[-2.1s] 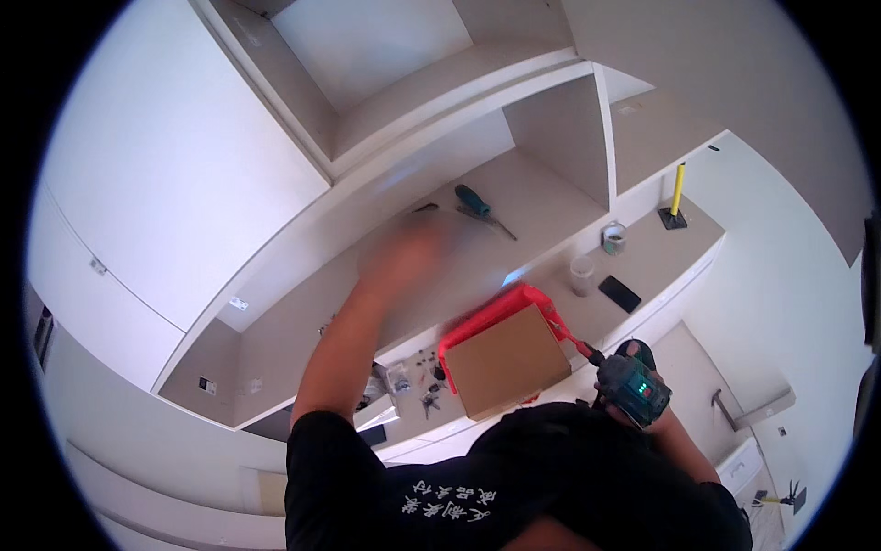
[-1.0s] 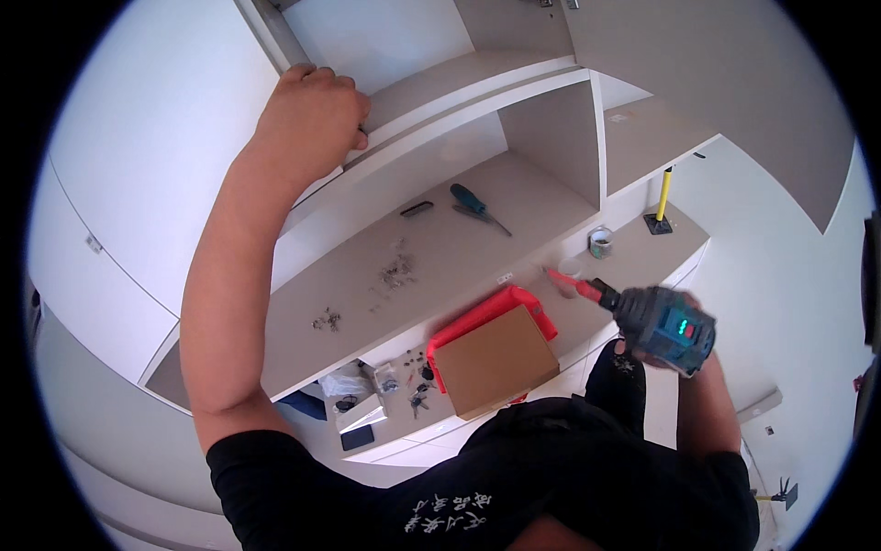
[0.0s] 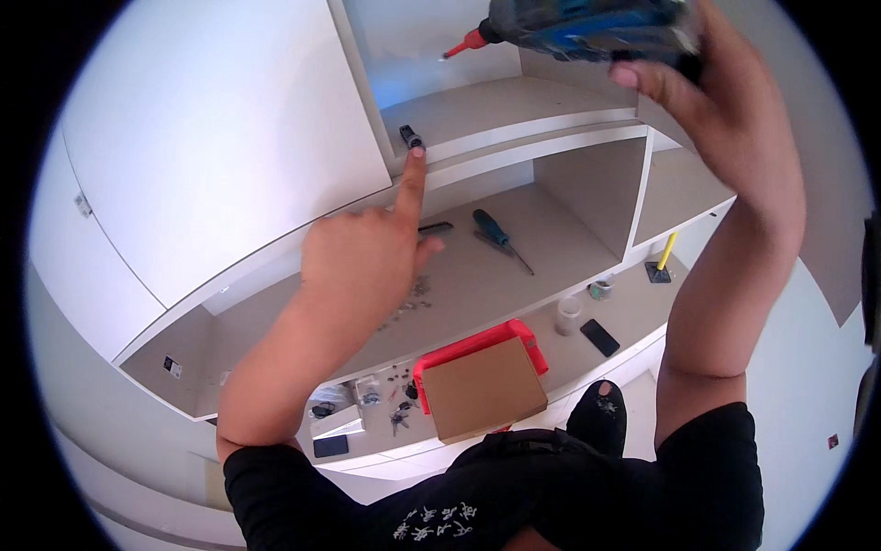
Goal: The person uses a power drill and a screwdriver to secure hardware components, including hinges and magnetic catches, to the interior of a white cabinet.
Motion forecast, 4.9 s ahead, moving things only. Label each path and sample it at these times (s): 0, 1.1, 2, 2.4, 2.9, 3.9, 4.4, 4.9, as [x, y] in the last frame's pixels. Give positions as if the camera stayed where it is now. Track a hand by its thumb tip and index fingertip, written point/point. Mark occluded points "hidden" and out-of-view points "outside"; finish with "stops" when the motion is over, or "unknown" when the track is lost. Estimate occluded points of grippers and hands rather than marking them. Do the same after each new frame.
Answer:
blue cordless drill with red bit: [592, 28] [381, 20] [388, 34] [384, 26] [387, 25] [396, 25] [398, 47] [539, 187]
left hand: [424, 248]/[412, 157] [420, 265]/[406, 168] [427, 260]/[413, 161] [422, 258]/[410, 162] [426, 256]/[412, 161] [430, 261]/[415, 165] [429, 260]/[413, 163] [390, 319]/[388, 297]
right hand: [622, 78]/[630, 26] [445, 13]/outside [479, 45]/[475, 5] [480, 43]/[473, 3] [488, 41]/[471, 4] [488, 31]/[495, 8] [489, 51]/[492, 19] unknown

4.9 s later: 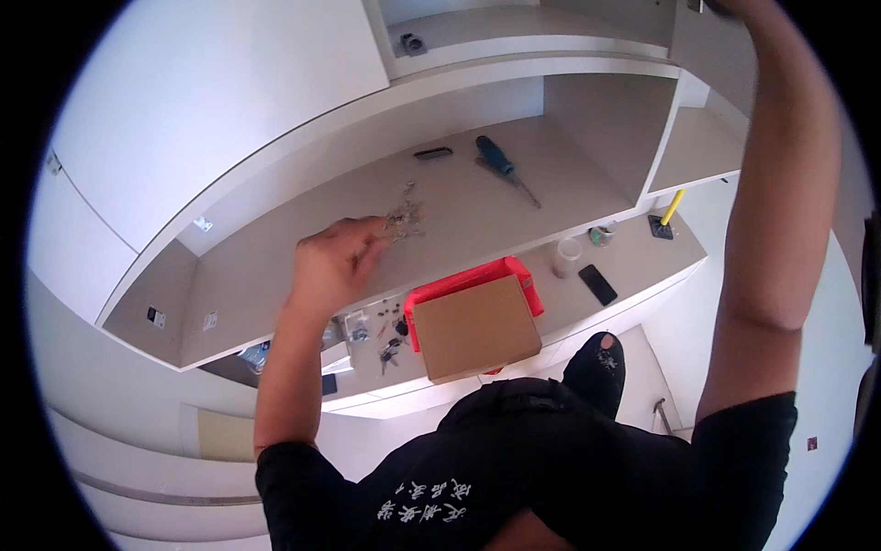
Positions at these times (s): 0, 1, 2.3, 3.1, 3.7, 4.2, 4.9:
blue cordless drill with red bit: [562, 95] [660, 317] [606, 325] [748, 37] outside outside outside
small silver screw: hidden [296, 271] [486, 333] [451, 8] [408, 15] stops
left hand: [376, 247]/[374, 221] [294, 275]/[292, 266] [480, 338]/[483, 329] [455, 223]/[447, 174] [469, 170]/[444, 151] [481, 168]/[450, 152] [484, 168]/[448, 152]

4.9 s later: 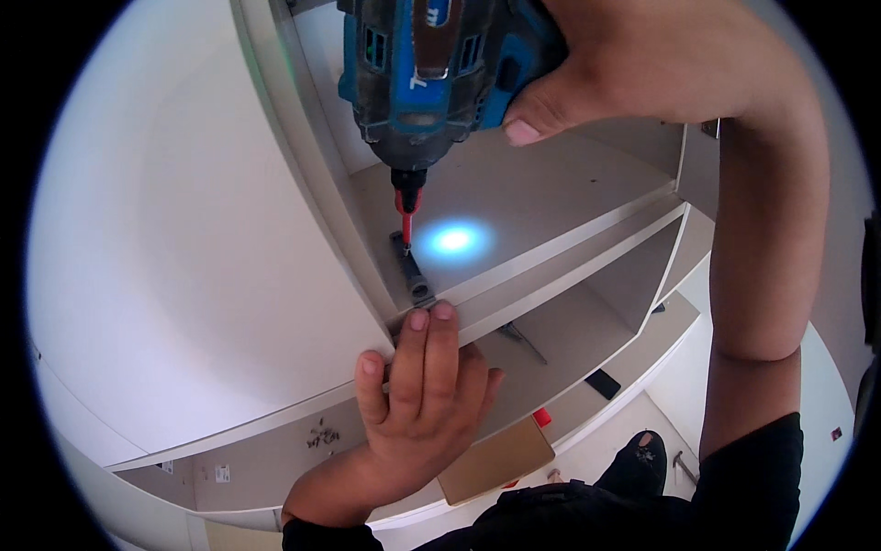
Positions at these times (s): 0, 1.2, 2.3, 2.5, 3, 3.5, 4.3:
blue cordless drill with red bit: [429, 76] [383, 78] [592, 409] [551, 393] [570, 416] [513, 431] [522, 432]
left hand: [493, 372]/[454, 360] [485, 366]/[460, 351] [356, 475]/[341, 462] [440, 481]/[414, 455] [603, 477]/[594, 449] [559, 453]/[552, 439] [566, 451]/[565, 438]
right hand: [529, 120]/[556, 67] [505, 117]/[502, 67] [568, 378]/[587, 361] [543, 381]/[562, 353] [577, 380]/[565, 336] [530, 398]/[522, 361] [543, 393]/[532, 358]

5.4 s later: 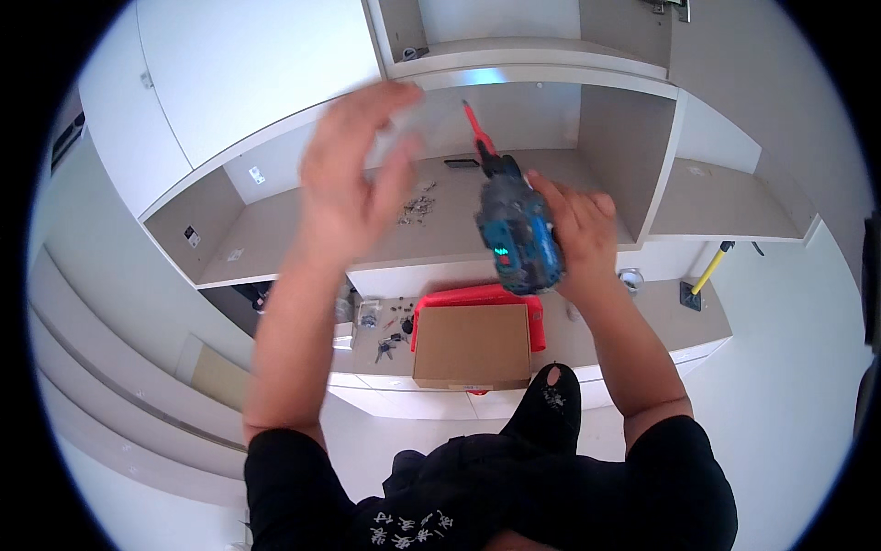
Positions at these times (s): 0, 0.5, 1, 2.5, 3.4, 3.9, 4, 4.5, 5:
blue cordless drill with red bit: [519, 231] [565, 251] [572, 261] [535, 175] [549, 157] [567, 169] stops
dark gray catch cover: [461, 163] [461, 163] [461, 163] [461, 163] [461, 163] [461, 161] [455, 164] [468, 170] [485, 194]
left hand: [434, 160]/[430, 112] [388, 62]/[409, 49] [406, 67]/[398, 60] [350, 453]/[350, 463] [271, 255]/[266, 264] [292, 236]/[278, 239] stops
right hand: [535, 230]/[534, 171] [577, 260]/[578, 209] [577, 273]/[583, 225] [545, 200]/[552, 179] [545, 188]/[541, 163] [479, 164]/[475, 158] [474, 167]/[473, 165] [489, 179]/[481, 164] [506, 201]/[514, 185]

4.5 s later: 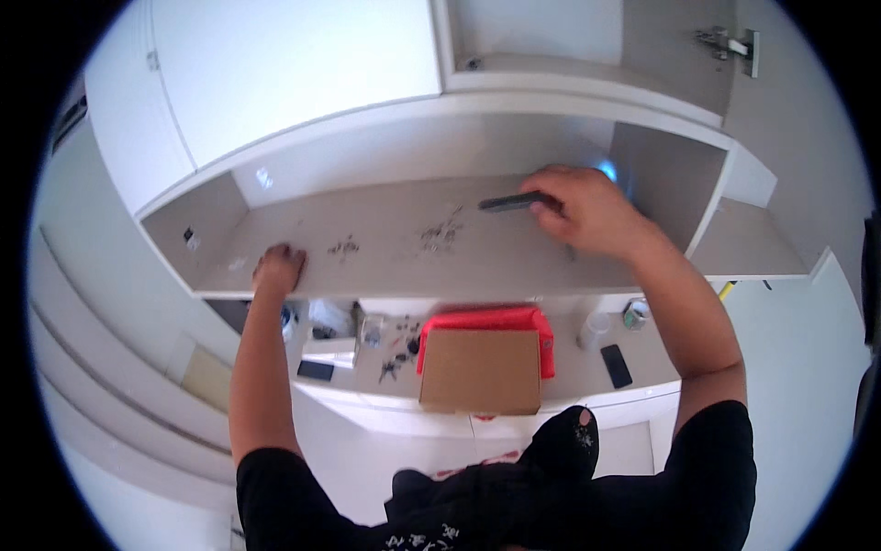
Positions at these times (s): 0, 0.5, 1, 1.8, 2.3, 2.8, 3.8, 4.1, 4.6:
dark gray catch cover: [512, 201] [517, 224] stops
gray catch plunger rod: [537, 216] [537, 216] [537, 216] [543, 185] [567, 95] [460, 66] [469, 71] [486, 77] [522, 58]
left hand: [297, 255]/[283, 252] [294, 252]/[280, 246] [295, 249]/[282, 245] [303, 251]/[289, 245] [303, 250]/[288, 246] [303, 250]/[290, 246] [242, 201]/[211, 153] [251, 220]/[227, 177] [272, 273]/[272, 260]
right hand: [535, 214]/[525, 195] [540, 233]/[548, 217] [574, 237]/[582, 234] [555, 204]/[559, 199] [604, 124]/[597, 97] [505, 92]/[514, 84] [524, 93]/[529, 70] [513, 108]/[530, 84] [502, 76]/[540, 74]

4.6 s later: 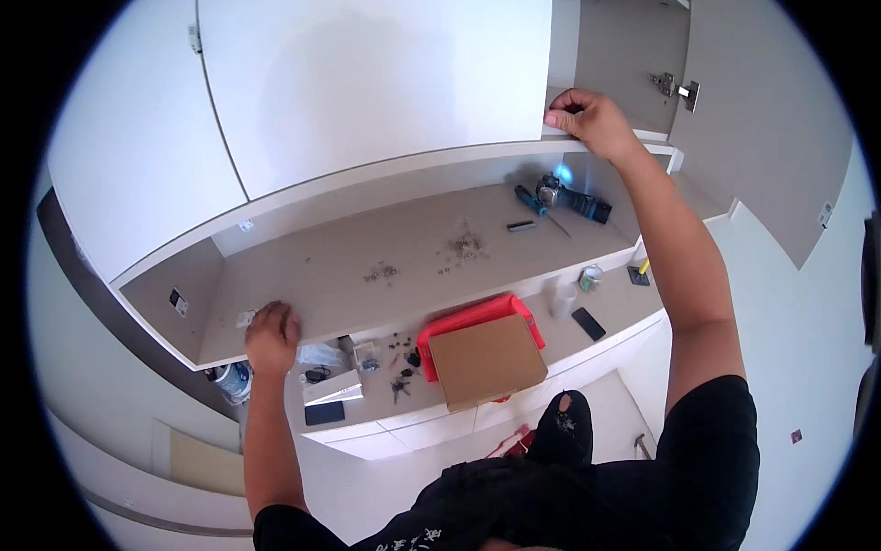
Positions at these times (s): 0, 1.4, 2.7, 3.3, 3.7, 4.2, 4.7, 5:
dark gray catch cover: [520, 226] [520, 226] [520, 226] [520, 226] [528, 213] [529, 96] [521, 99] [520, 98]
right hand: [541, 117]/[553, 112] [559, 121]/[571, 122] [555, 115]/[588, 124] [528, 211]/[521, 196] [541, 219]/[531, 203] [532, 92]/[531, 87] [505, 94]/[518, 100] [500, 94]/[504, 98]

